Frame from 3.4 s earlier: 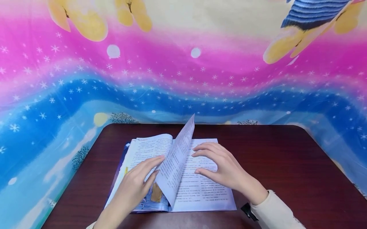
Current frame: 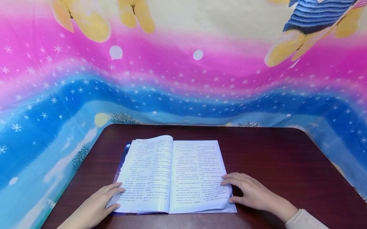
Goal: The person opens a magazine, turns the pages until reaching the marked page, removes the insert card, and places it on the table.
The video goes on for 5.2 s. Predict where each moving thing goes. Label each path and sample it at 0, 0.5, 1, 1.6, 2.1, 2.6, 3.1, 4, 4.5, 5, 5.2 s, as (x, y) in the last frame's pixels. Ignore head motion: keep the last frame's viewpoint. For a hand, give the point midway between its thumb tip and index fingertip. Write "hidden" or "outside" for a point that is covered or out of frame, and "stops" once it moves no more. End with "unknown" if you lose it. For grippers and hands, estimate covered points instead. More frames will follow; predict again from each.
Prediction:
left hand: (124, 201) (124, 201) (127, 194) (153, 178) (180, 180) (192, 177) (190, 175) (158, 170) (140, 173) (130, 177) (128, 180)
right hand: (227, 194) (224, 187) (219, 178) (208, 169) (201, 167) (197, 167) (194, 165) (209, 174) (219, 179) (223, 184) (225, 188)

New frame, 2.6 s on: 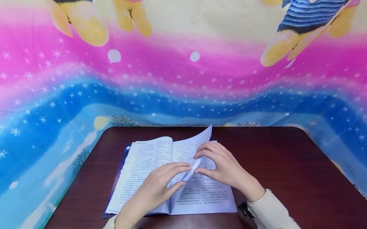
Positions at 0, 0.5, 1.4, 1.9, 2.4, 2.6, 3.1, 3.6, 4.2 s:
left hand: (191, 177) (189, 175) (158, 171) (140, 174) (130, 178) (128, 182) (125, 193) (121, 198) (122, 201)
right hand: (196, 167) (193, 166) (208, 174) (218, 178) (223, 184) (225, 188) (228, 192) (229, 195) (229, 198)

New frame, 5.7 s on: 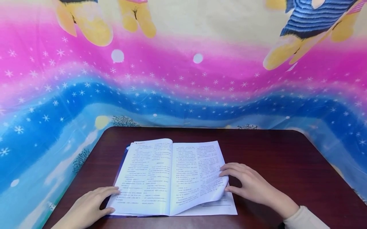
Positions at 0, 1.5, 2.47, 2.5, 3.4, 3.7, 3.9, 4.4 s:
left hand: (118, 204) (176, 184) (180, 176) (180, 176) (149, 171) (139, 174) (134, 177) (125, 187)
right hand: (224, 184) (196, 169) (189, 164) (189, 164) (211, 174) (217, 179) (221, 181) (225, 189)

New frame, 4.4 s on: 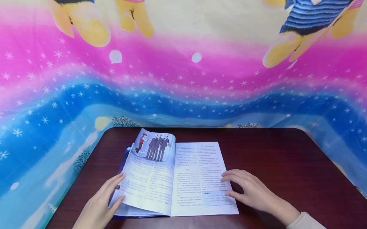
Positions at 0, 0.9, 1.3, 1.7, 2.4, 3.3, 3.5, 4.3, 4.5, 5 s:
left hand: (126, 188) (125, 200) (126, 200) (126, 202) (125, 204) (147, 186) (154, 184) (184, 181) (191, 180) (197, 176)
right hand: (225, 189) (231, 198) (232, 200) (231, 199) (228, 193) (221, 179) (219, 177) (206, 170) (202, 168) (199, 167)

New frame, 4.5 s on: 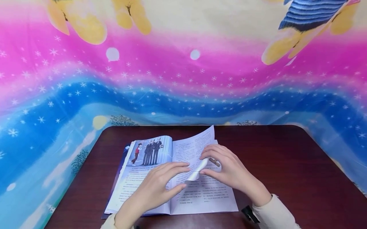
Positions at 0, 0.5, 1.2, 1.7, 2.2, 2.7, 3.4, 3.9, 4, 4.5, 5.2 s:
left hand: (191, 178) (196, 175) (182, 174) (163, 173) (149, 174) (134, 177) (126, 191) (125, 197) (125, 198) (127, 200) (122, 205)
right hand: (202, 167) (198, 166) (201, 165) (208, 173) (217, 180) (224, 188) (228, 195) (229, 198) (229, 198) (230, 199) (228, 196)

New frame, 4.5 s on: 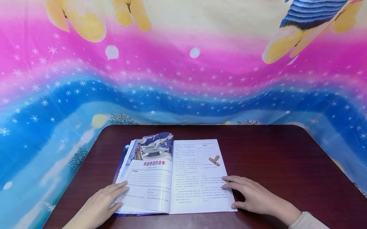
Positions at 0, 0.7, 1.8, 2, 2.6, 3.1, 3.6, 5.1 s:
left hand: (127, 199) (121, 204) (126, 199) (136, 196) (167, 184) (191, 180) (193, 174) (140, 171)
right hand: (229, 199) (228, 196) (220, 181) (217, 176) (207, 169) (199, 166) (196, 165) (220, 178)

